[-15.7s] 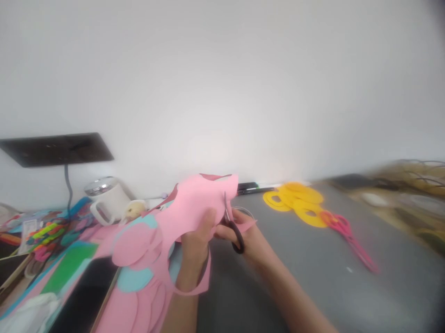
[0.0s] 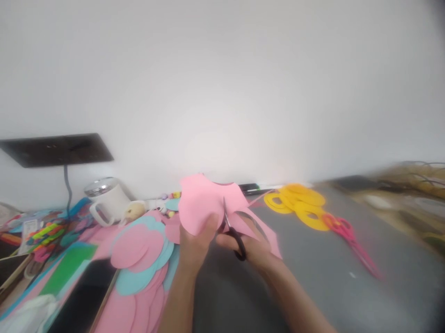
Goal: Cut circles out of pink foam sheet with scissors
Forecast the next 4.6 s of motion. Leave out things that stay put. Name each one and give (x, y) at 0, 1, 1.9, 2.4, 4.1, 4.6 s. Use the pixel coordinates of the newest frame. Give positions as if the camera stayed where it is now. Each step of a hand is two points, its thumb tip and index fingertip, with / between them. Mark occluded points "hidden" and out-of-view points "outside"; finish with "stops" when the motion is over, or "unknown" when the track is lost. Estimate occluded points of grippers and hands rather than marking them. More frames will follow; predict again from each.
right hand: (214, 237)/(225, 241) (217, 236)/(223, 239) (217, 237)/(221, 241) (214, 237)/(224, 242) (216, 239)/(222, 240) (213, 237)/(213, 232)

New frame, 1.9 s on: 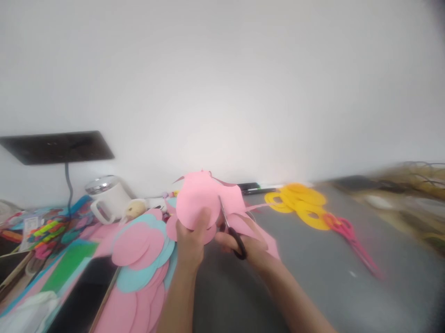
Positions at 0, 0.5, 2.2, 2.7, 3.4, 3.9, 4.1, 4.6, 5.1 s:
right hand: (218, 236)/(221, 240) (215, 236)/(225, 241) (217, 238)/(222, 239) (214, 236)/(214, 232) (215, 241)/(218, 228) (215, 241)/(219, 231) (215, 240)/(218, 232) (216, 239)/(219, 232) (216, 241)/(218, 227)

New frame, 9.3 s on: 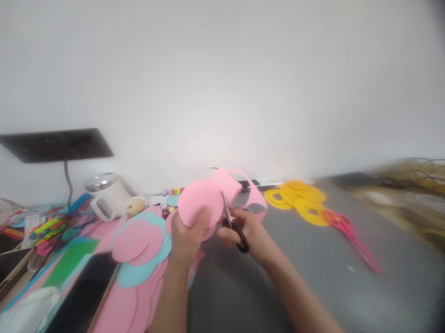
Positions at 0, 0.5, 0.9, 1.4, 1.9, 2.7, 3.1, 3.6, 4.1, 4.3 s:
left hand: (210, 207)/(205, 211) (213, 211)/(205, 211) (212, 209)/(204, 209) (213, 211)/(204, 209) (212, 210)/(205, 209) (213, 210)/(205, 209) (210, 208)/(204, 211) (207, 207)/(199, 224) unknown

